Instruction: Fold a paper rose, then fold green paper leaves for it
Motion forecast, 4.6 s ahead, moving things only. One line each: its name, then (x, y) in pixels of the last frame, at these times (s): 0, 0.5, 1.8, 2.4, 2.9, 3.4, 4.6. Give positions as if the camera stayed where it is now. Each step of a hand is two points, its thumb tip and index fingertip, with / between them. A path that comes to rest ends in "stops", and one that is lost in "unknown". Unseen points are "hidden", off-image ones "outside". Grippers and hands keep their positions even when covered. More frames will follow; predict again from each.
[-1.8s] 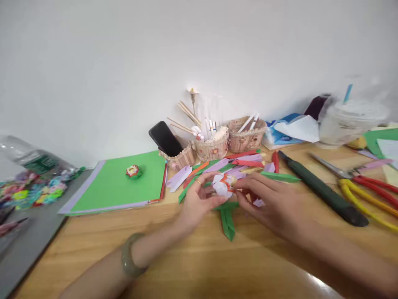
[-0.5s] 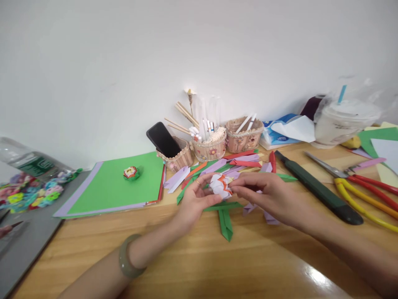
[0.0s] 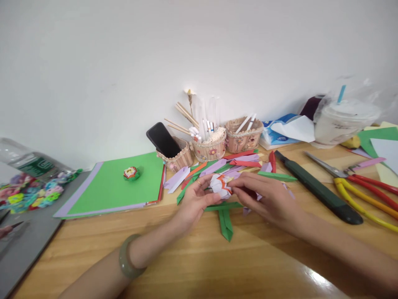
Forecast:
left hand: (222, 195)/(216, 177) (223, 197)/(216, 176) (226, 200)/(216, 177) (223, 197)/(215, 175) (226, 202)/(220, 176) (221, 195)/(215, 175) (229, 204)/(219, 177)
right hand: (235, 188)/(228, 192) (236, 189)/(230, 193) (236, 190)/(232, 197) (234, 191)/(230, 195) (232, 195)/(236, 202) (232, 190)/(227, 197) (231, 192)/(231, 199)

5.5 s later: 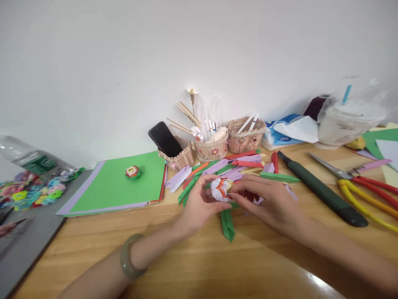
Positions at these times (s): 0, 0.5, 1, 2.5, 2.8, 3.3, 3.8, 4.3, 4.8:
left hand: (234, 208)/(218, 181) (233, 205)/(218, 181) (234, 207)/(218, 182) (220, 192)/(220, 180) (220, 192)/(225, 184) (221, 195)/(220, 177) (220, 194)/(222, 179) (220, 192)/(214, 166) (228, 201)/(224, 173)
right hand: (233, 193)/(230, 198) (237, 193)/(231, 195) (236, 193)/(233, 196) (236, 184)/(233, 188) (237, 188)/(233, 192) (239, 191)/(233, 190) (233, 191)/(232, 198) stops

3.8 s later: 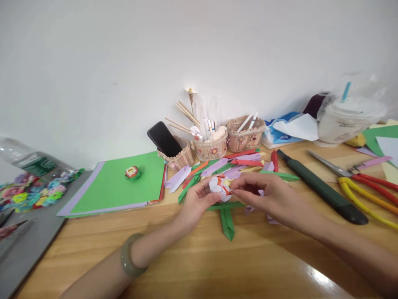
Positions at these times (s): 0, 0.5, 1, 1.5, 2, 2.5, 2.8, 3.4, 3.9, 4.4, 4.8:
white, orange and yellow paper rose: (221, 187) (221, 187) (222, 189) (222, 189) (222, 188) (222, 188) (222, 190) (226, 193) (225, 193) stops
left hand: (219, 193)/(222, 178) (220, 192)/(213, 165) (228, 200)/(224, 172) (228, 199)/(224, 174) (230, 200)/(225, 175) (230, 199)/(223, 171) (230, 202)/(224, 173) (233, 211)/(228, 174) (234, 211)/(229, 176) (234, 209)/(227, 174) (232, 206)/(226, 173)
right hand: (232, 191)/(231, 198) (233, 189)/(233, 197) (231, 190)/(231, 198) (233, 191)/(230, 201) (235, 191)/(231, 196) (236, 191)/(235, 199) (234, 193)/(235, 201) (237, 196)/(236, 202) (232, 199)/(231, 205) (233, 196)/(235, 203) (233, 193)/(231, 202)

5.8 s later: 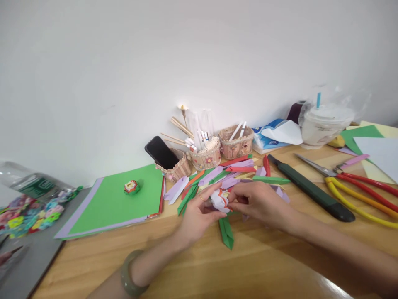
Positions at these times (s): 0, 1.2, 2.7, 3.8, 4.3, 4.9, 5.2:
white, orange and yellow paper rose: (221, 200) (216, 191) (217, 194) stops
left hand: (229, 216)/(222, 184) (209, 195)/(215, 181) (220, 207)/(215, 184) (222, 208)/(213, 185) stops
right hand: (229, 202)/(232, 207) (234, 192)/(225, 192) (231, 195)/(228, 199) (234, 194)/(228, 196) (233, 194)/(229, 198) (229, 191)/(227, 202) (227, 193)/(224, 200)

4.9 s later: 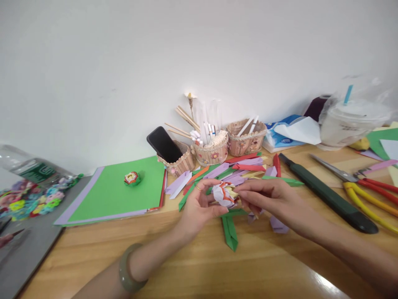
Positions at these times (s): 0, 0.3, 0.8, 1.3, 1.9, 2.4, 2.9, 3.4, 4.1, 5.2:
left hand: (228, 211)/(219, 185) (228, 212)/(219, 185) (229, 212)/(220, 185) (229, 213)/(220, 185) (230, 213)/(220, 185) (233, 217)/(224, 189) (233, 217)/(221, 188) (234, 218)/(223, 190) (229, 210)/(216, 184) (226, 208)/(218, 191)
right hand: (239, 192)/(235, 204) (237, 194)/(231, 201) (239, 195)/(234, 203) (244, 196)/(236, 202) (243, 195)/(237, 200) (239, 199)/(244, 211) (239, 199)/(238, 208) (239, 199)/(243, 209) (242, 202)/(233, 197) (239, 199)/(232, 202)

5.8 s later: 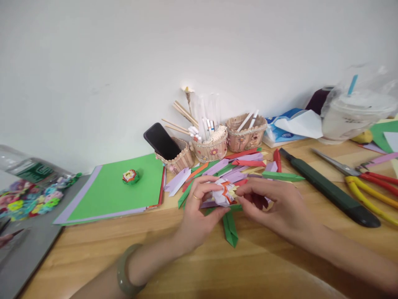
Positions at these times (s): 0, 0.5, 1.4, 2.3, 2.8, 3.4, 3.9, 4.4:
left hand: (227, 208)/(221, 190) (226, 207)/(221, 189) (227, 210)/(221, 190) (226, 206)/(220, 189) (228, 209)/(221, 191) (228, 207)/(221, 189) (229, 208)/(222, 190) (230, 207)/(214, 184)
right hand: (240, 195)/(236, 203) (241, 194)/(237, 202) (233, 195)/(236, 203) (234, 195)/(235, 205) (232, 196)/(237, 206) (233, 194)/(236, 204) (232, 195)/(235, 202) (243, 201)/(232, 194)

